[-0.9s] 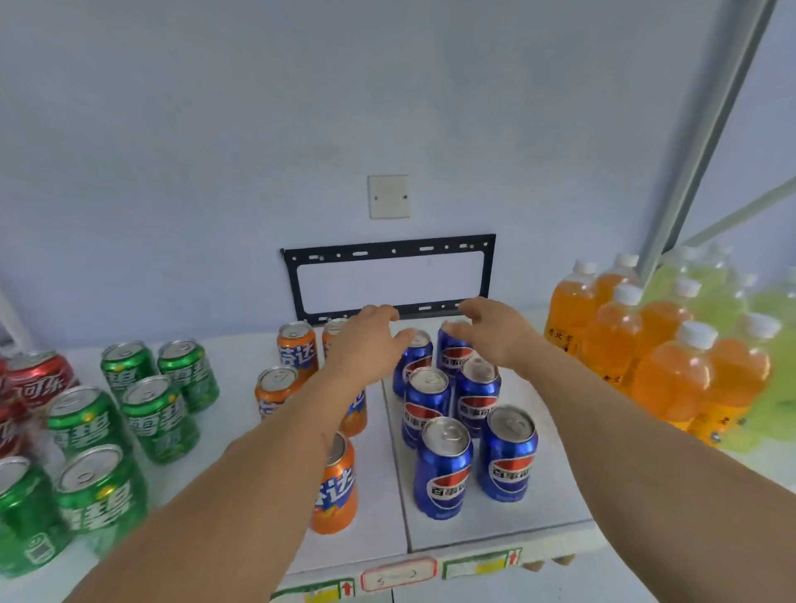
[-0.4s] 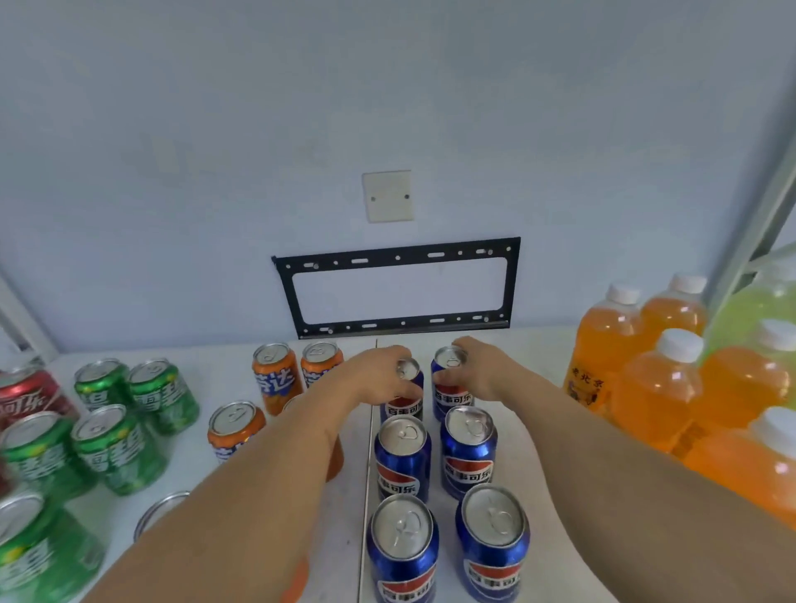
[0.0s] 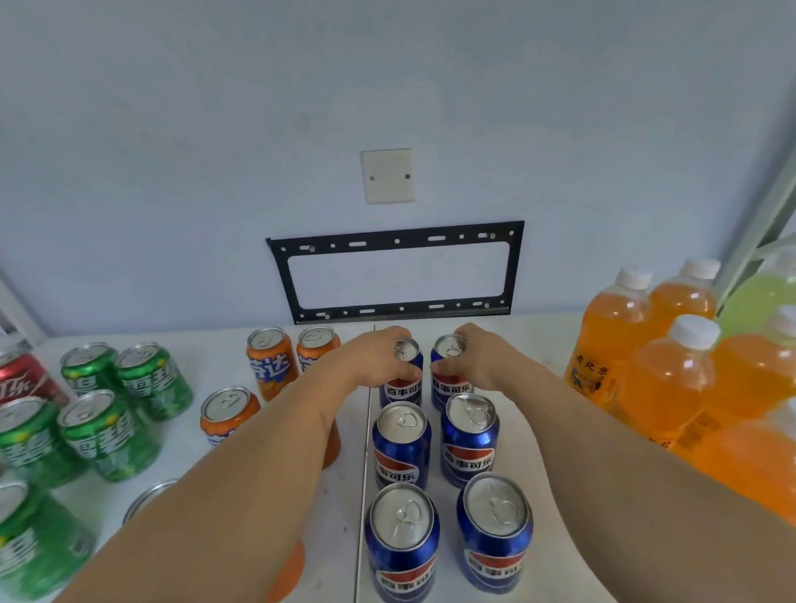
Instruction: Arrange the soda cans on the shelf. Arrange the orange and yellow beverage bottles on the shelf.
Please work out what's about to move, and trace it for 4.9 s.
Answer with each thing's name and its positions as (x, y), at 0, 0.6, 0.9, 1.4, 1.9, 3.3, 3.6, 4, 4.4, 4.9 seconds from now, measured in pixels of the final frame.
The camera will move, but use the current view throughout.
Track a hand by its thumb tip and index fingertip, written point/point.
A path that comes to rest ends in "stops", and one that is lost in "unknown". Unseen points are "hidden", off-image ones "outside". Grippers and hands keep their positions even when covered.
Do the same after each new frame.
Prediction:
blue Pepsi can: (494, 531) (494, 531) (494, 531) (492, 528) (490, 541) hidden hidden hidden hidden (487, 546)
orange soda bottle: (611, 336) (611, 336) (611, 336) (611, 336) (611, 336) (613, 311) (611, 313) (654, 304) stops
orange soda bottle: (682, 296) (682, 296) (682, 296) (682, 296) (682, 296) (675, 319) (672, 320) (718, 320) stops
orange soda bottle: (664, 385) (664, 385) (664, 385) (664, 385) (664, 385) (664, 385) (664, 385) (664, 385) (669, 370) (676, 358)
orange soda bottle: (750, 369) (750, 369) (750, 369) (750, 369) (750, 369) (750, 369) (750, 369) (750, 369) (766, 376) (783, 382)
orange soda bottle: (750, 466) (750, 466) (750, 466) (750, 466) (750, 466) (750, 466) (750, 466) (750, 466) (750, 466) (792, 504)
left hand: (420, 373)/(405, 330) (425, 435)/(412, 389) (427, 412)/(388, 362) (438, 534)/(414, 470) (433, 525)/(400, 457) (647, 280)/(622, 257) (640, 280)/(613, 264) (704, 254)/(649, 241) (719, 326)/(690, 310) outside/(747, 381)
right hand: (430, 364)/(457, 333) (445, 432)/(454, 384) (462, 407)/(488, 368) (450, 584)/(496, 506) outside/(492, 521) (679, 270)/(666, 253) (681, 275)/(668, 262) (772, 272)/(739, 254) (768, 324)/(763, 307) outside

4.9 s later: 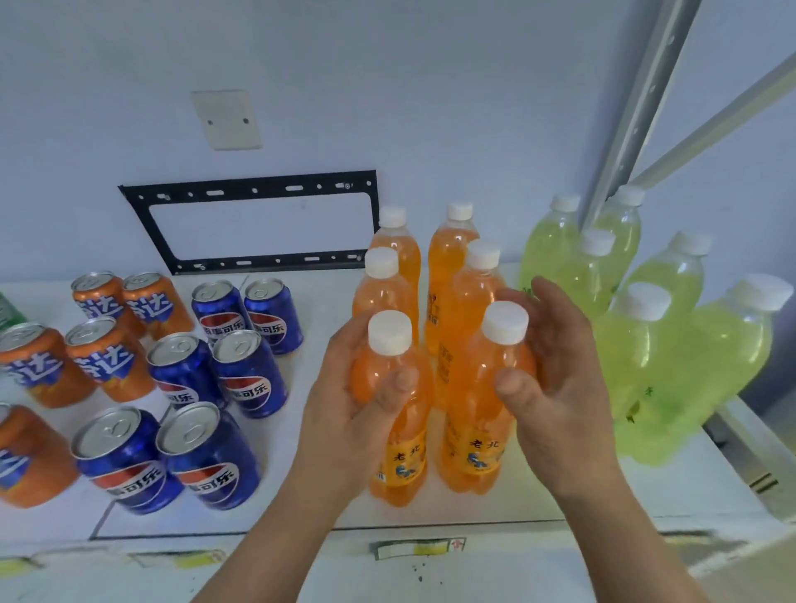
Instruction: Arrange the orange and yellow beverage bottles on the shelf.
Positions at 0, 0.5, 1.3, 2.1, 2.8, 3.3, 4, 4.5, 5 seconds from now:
orange soda bottle: (393, 408) (384, 411) (391, 432) stops
yellow-green drink bottle: (549, 244) (549, 244) (549, 244) (552, 239) (555, 236) (555, 237) (577, 223) stops
yellow-green drink bottle: (618, 226) (618, 226) (618, 226) (618, 226) (609, 253) (614, 256) (642, 242) stops
yellow-green drink bottle: (583, 280) (583, 280) (583, 280) (583, 280) (583, 280) (583, 280) (581, 277) (594, 264) (594, 264)
yellow-green drink bottle: (672, 274) (672, 274) (672, 274) (672, 274) (672, 274) (672, 274) (661, 292) (651, 283) (651, 283)
yellow-green drink bottle: (624, 354) (624, 354) (624, 354) (624, 354) (624, 354) (624, 354) (624, 354) (614, 381) (608, 387)
yellow-green drink bottle: (699, 370) (699, 370) (699, 370) (699, 370) (699, 370) (699, 370) (699, 370) (692, 375) (633, 361)
left hand: (412, 376)/(384, 304) (401, 440)/(370, 370) (359, 519)/(342, 486) (635, 206)/(605, 163) (582, 205)/(554, 173) (582, 209)/(537, 202) (624, 249)/(562, 235) (704, 341)/(602, 290) (680, 385)/(605, 328)
right hand: (500, 380)/(525, 281) (438, 466)/(481, 425) (480, 525)/(518, 468) (758, 202)/(767, 165) (616, 201)/(629, 189) (617, 201)/(636, 192) (661, 243)/(671, 233) (753, 363)/(742, 309) (619, 446)/(654, 407)

